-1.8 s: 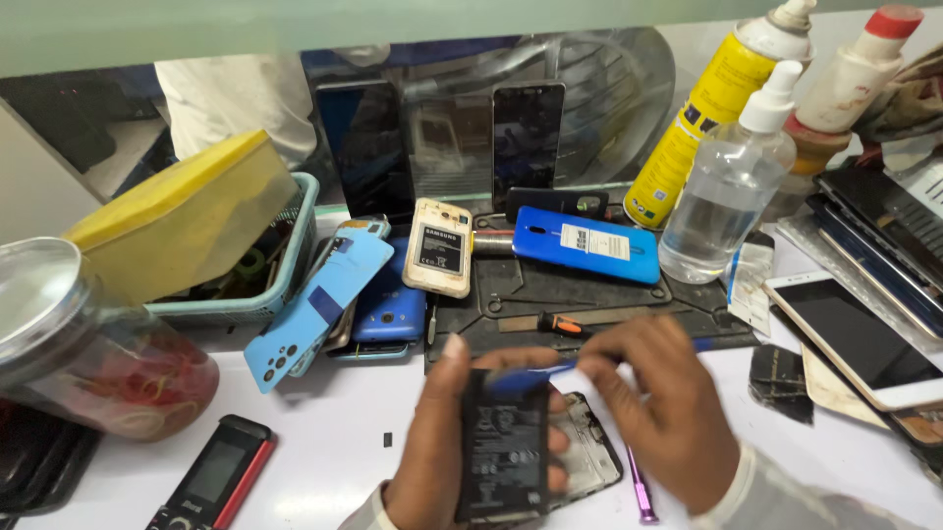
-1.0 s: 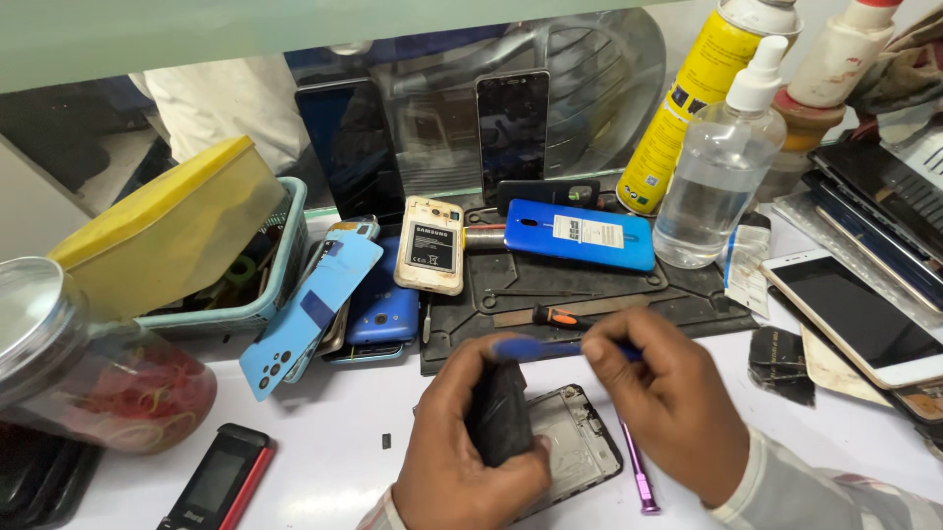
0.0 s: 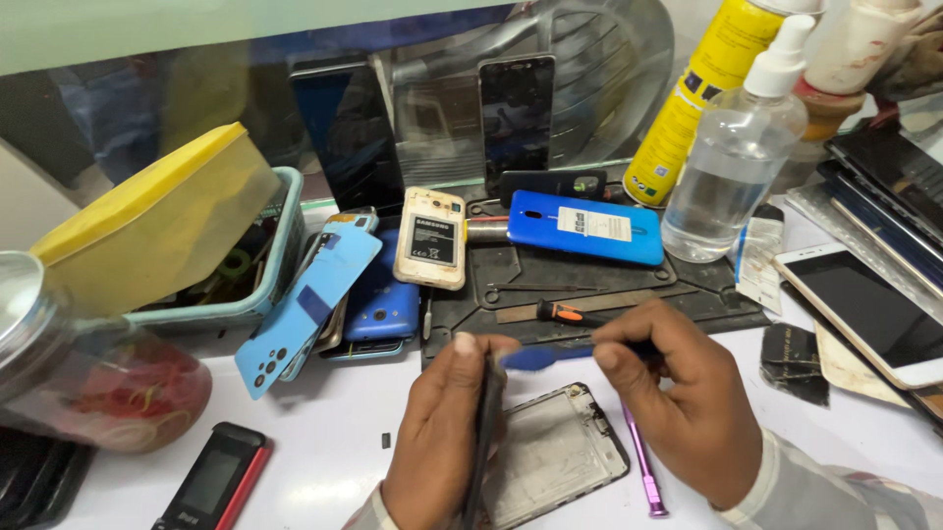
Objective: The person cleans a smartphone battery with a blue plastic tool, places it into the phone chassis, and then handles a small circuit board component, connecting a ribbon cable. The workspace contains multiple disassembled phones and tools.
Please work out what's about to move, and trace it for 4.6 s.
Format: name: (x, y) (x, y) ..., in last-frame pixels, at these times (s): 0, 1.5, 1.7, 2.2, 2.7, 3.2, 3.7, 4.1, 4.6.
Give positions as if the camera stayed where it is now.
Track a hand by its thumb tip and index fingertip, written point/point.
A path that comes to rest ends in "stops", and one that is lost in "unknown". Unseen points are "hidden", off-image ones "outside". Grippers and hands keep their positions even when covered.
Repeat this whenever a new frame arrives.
black phone battery: (485, 434) (478, 425) (498, 411) (487, 413) (471, 395) (488, 416) (507, 433) (476, 401) (483, 403)
blue toothbrush: (601, 350) (592, 332) (597, 331) (591, 357) (577, 416) (578, 387) (592, 360) (564, 422) (568, 415)
left hand: (465, 345)/(515, 360) (466, 329)/(529, 350) (442, 326)/(520, 339) (459, 322)/(494, 346) (459, 323)/(494, 337) (483, 330)/(533, 373) (468, 333)/(553, 355) (394, 312)/(503, 309) (394, 309)/(518, 312)
right hand: (598, 354)/(602, 345) (603, 339)/(609, 330) (606, 340)/(613, 330) (587, 362)/(599, 354) (583, 421)/(591, 402) (580, 396)/(593, 376) (589, 369)/(600, 351) (561, 438)/(577, 419) (566, 428)/(582, 406)

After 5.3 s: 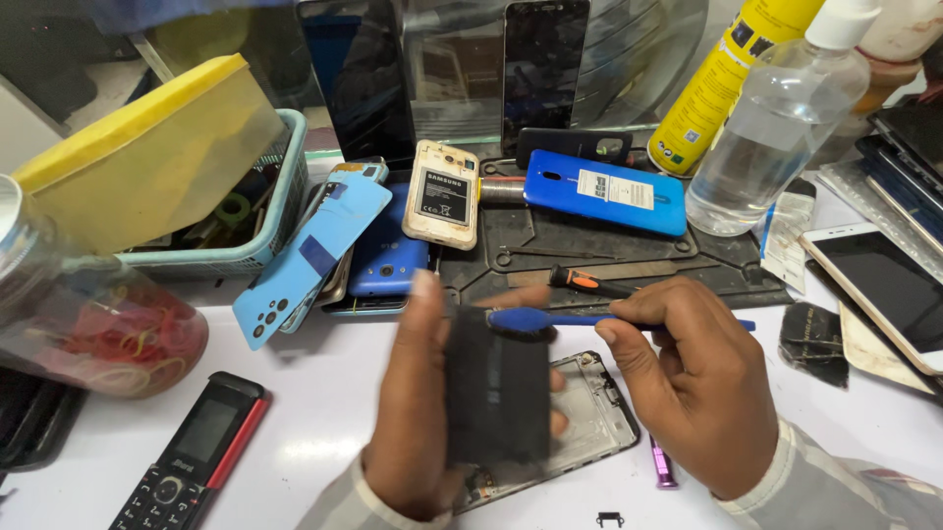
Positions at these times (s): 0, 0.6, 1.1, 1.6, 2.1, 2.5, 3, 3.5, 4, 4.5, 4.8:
black phone battery: (498, 387) (498, 383) (512, 366) (514, 372) (495, 368) (489, 369) (440, 341) (473, 342) (437, 336) (435, 337) (445, 343)
blue toothbrush: (616, 321) (609, 323) (618, 323) (628, 333) (645, 278) (614, 314) (612, 341) (564, 371) (602, 337) (589, 351) (580, 352)
left hand: (414, 273)/(547, 294) (427, 301)/(528, 289) (570, 393)/(523, 256) (584, 429)/(542, 268) (457, 328)/(502, 253) (414, 276)/(510, 266) (356, 267)/(456, 249) (383, 277)/(475, 262) (346, 280)/(434, 259) (337, 280)/(430, 258) (340, 277)/(437, 275)
right hand: (608, 329)/(629, 319) (601, 331)/(619, 321) (618, 327)/(621, 331) (618, 337)/(626, 328) (628, 283)/(654, 274) (593, 323)/(616, 313) (594, 351)/(615, 338) (553, 394)/(577, 366) (584, 356)/(612, 336) (569, 370)/(597, 343) (565, 372)/(594, 340)

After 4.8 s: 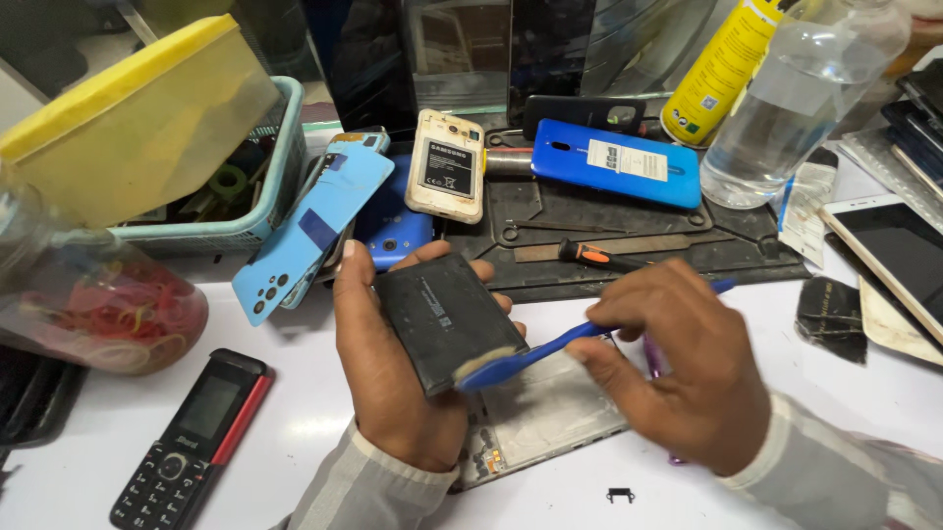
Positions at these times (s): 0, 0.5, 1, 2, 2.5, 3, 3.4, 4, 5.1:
black phone battery: (449, 321) (450, 324) (442, 314) (433, 310) (487, 316) (574, 351) (578, 310) (574, 329) (490, 225)
blue toothbrush: (592, 328) (582, 335) (604, 316) (690, 218) (700, 271) (700, 271) (700, 271) (700, 271) (744, 271)
left hand: (341, 253)/(441, 252) (353, 254)/(442, 255) (359, 248)/(441, 236) (355, 239)/(451, 213) (473, 260)/(489, 209) (616, 430)/(557, 222) (527, 308)/(526, 280) (529, 316)/(533, 292) (438, 241)/(439, 232)
right hand: (572, 349)/(603, 317) (558, 357)/(589, 324) (585, 339)/(610, 311) (681, 217)/(700, 209) (680, 240)/(693, 223) (613, 338)/(584, 271) (646, 290)/(624, 240) (632, 397)/(602, 259) (765, 277)/(758, 249)

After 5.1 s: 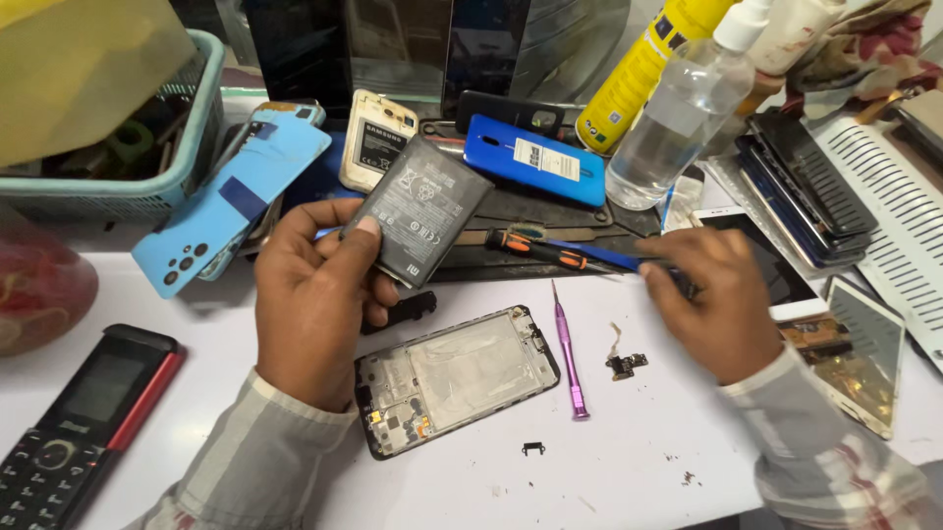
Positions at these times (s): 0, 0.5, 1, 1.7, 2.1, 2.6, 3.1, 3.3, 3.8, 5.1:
black phone battery: (420, 211) (421, 228) (415, 260) (396, 270) (397, 272) (402, 287) (403, 284) (405, 278) (405, 275) (393, 275)
blue toothbrush: (634, 264) (629, 258) (603, 358) (581, 392) (498, 299) (525, 300) (534, 309) (609, 331) (599, 381) (493, 458)
open phone chassis: (457, 381) (457, 381) (457, 381) (462, 394) (465, 391) (465, 383) (466, 385) (466, 379) (468, 377) (480, 380)
left hand: (368, 223)/(368, 214) (373, 238)/(372, 228) (365, 278)/(364, 265) (358, 289)/(352, 281) (361, 284)/(355, 278) (364, 282)/(357, 273) (362, 288)/(355, 279) (366, 287)/(356, 277) (366, 284)/(358, 276) (353, 292)/(343, 282)
right hand: (648, 270)/(644, 247) (632, 270)/(636, 253) (623, 376)/(620, 355) (590, 408)/(583, 388) (501, 310)/(506, 296) (529, 314)/(537, 299) (535, 326)/(544, 315) (609, 337)/(618, 326) (605, 391)/(613, 376) outside/(518, 483)

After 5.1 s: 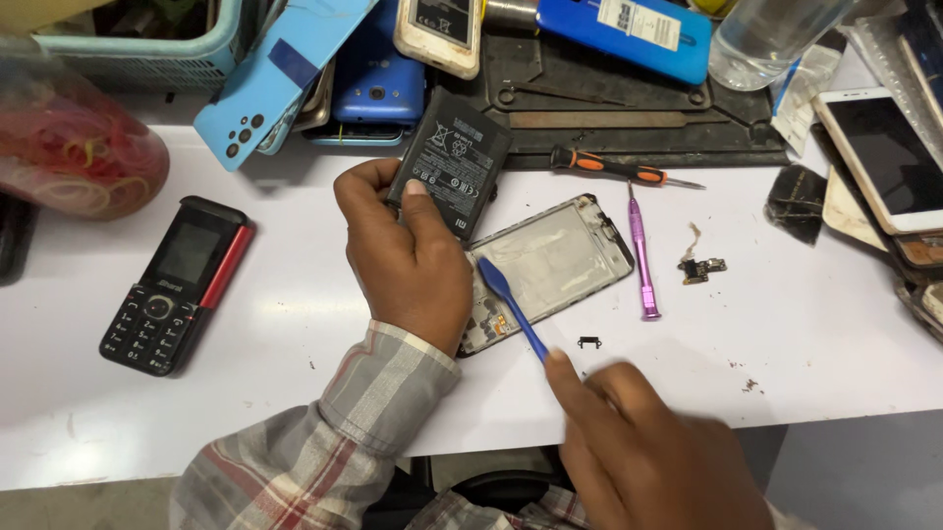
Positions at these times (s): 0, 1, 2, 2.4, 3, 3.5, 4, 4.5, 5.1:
black phone battery: (451, 163) (455, 176) (493, 186) stops
blue toothbrush: (542, 350) (625, 286) (644, 303) (667, 356) (722, 350) (666, 320) (659, 298) (643, 288) (607, 366)
purple screwdriver: (641, 255) (641, 255) (641, 255) (641, 255) (670, 253) (675, 247) (662, 268) (668, 262) (668, 262)
small circuit board with ribbon cable: (700, 268) (700, 268) (700, 268) (700, 268) (712, 259) (735, 238) stops
left hand: (409, 180)/(399, 169) (414, 186)/(404, 180) (463, 204)/(437, 190) (462, 205)/(433, 188) (459, 206)/(433, 189) (456, 204)/(433, 190) (456, 207)/(430, 191) (456, 207)/(430, 190) (462, 201)/(439, 183)
right hand: (579, 439)/(563, 375) (644, 321)/(634, 281) (671, 344)/(660, 304) (692, 405)/(680, 356) (740, 398)/(740, 362) (692, 365)/(687, 326) (679, 347)/(678, 302) (670, 333)/(665, 290) (639, 413)/(629, 399)

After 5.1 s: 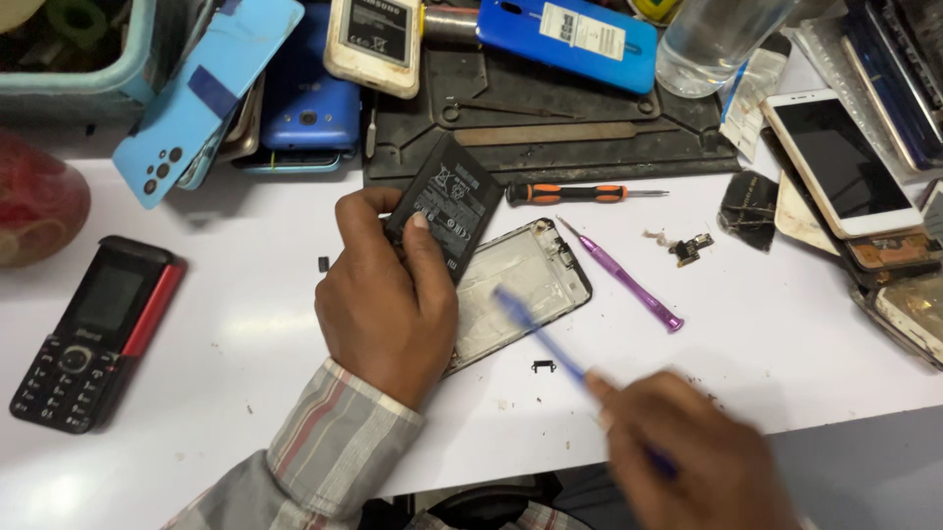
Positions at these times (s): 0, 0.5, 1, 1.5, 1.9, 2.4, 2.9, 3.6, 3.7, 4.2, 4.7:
black phone battery: (445, 206) (444, 201) (392, 190) (408, 195) (437, 203) (430, 208) (425, 210) (410, 229) (421, 253) (498, 307) (588, 253)
blue toothbrush: (579, 377) (536, 417) (538, 408) (509, 403) (515, 408) (540, 398) (509, 443) (690, 285) (695, 288) (695, 288) hidden
open phone chassis: (501, 296) (503, 292) (493, 290) (511, 309) (510, 306) (507, 307) (505, 313) (495, 316) (495, 316) (495, 316) (500, 309)
left hand: (417, 220)/(393, 202) (416, 213)/(395, 200) (342, 218)/(346, 211) (367, 216)/(366, 213) (394, 221)/(390, 211) (388, 228)/(382, 217) (383, 229)/(377, 218) (334, 247)/(345, 222) (342, 260)/(359, 234) (458, 268)/(476, 256) (484, 372)/(419, 220)
right hand: (613, 424)/(602, 410) (566, 464)/(553, 426) (571, 450)/(552, 415) (544, 447)/(523, 405) (552, 457)/(533, 413) (577, 454)/(559, 412) (536, 478)/(519, 437) (705, 300)/(711, 266) (702, 300)/(721, 249) (512, 370)/(488, 240) (593, 318)/(566, 184)

